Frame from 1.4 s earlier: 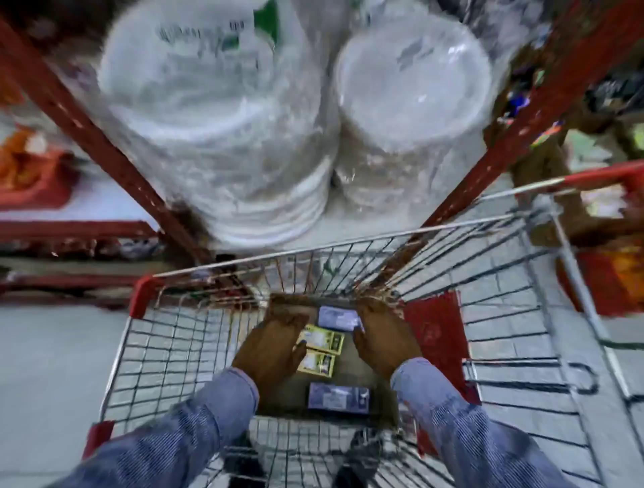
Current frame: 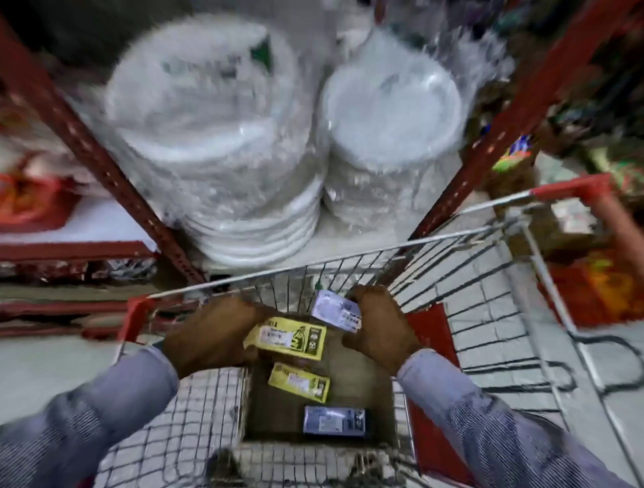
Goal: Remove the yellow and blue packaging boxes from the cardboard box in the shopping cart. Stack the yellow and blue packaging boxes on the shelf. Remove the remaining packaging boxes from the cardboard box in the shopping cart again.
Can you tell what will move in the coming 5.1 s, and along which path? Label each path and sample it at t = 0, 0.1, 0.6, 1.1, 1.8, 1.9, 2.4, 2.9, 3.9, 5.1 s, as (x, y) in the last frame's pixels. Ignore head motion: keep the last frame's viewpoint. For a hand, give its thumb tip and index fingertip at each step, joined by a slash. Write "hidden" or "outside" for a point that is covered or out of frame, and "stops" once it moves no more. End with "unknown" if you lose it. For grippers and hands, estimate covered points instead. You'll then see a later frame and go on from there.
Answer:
yellow packaging box: (289, 338) (269, 324) hidden hidden hidden hidden hidden hidden hidden hidden
blue packaging box: (337, 311) (342, 288) hidden hidden hidden hidden hidden hidden hidden hidden
yellow packaging box: (299, 382) (299, 382) (299, 382) (299, 382) (299, 382) (299, 382) (299, 382) (299, 382) (299, 382) (263, 285)
blue packaging box: (334, 421) (334, 421) (334, 421) (334, 421) (334, 421) (334, 421) (334, 421) (334, 421) (334, 421) (348, 316)
left hand: (267, 354)/(283, 320) (252, 343)/(260, 305) unknown
right hand: (340, 330)/(349, 308) (341, 316)/(355, 288) unknown

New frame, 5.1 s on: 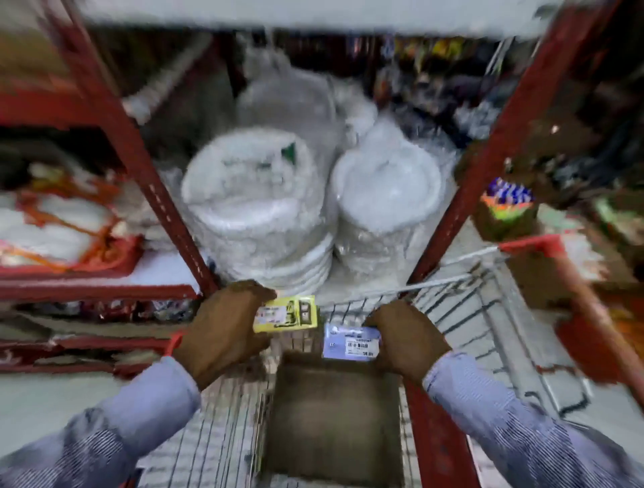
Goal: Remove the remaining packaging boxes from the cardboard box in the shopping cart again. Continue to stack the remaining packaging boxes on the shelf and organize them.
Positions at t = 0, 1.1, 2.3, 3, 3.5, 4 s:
yellow packaging box: (286, 314) outside outside outside outside outside
blue packaging box: (351, 343) outside outside stops
left hand: (275, 338)/(276, 298) outside outside outside outside outside
right hand: (372, 364)/(380, 344) outside outside outside outside outside

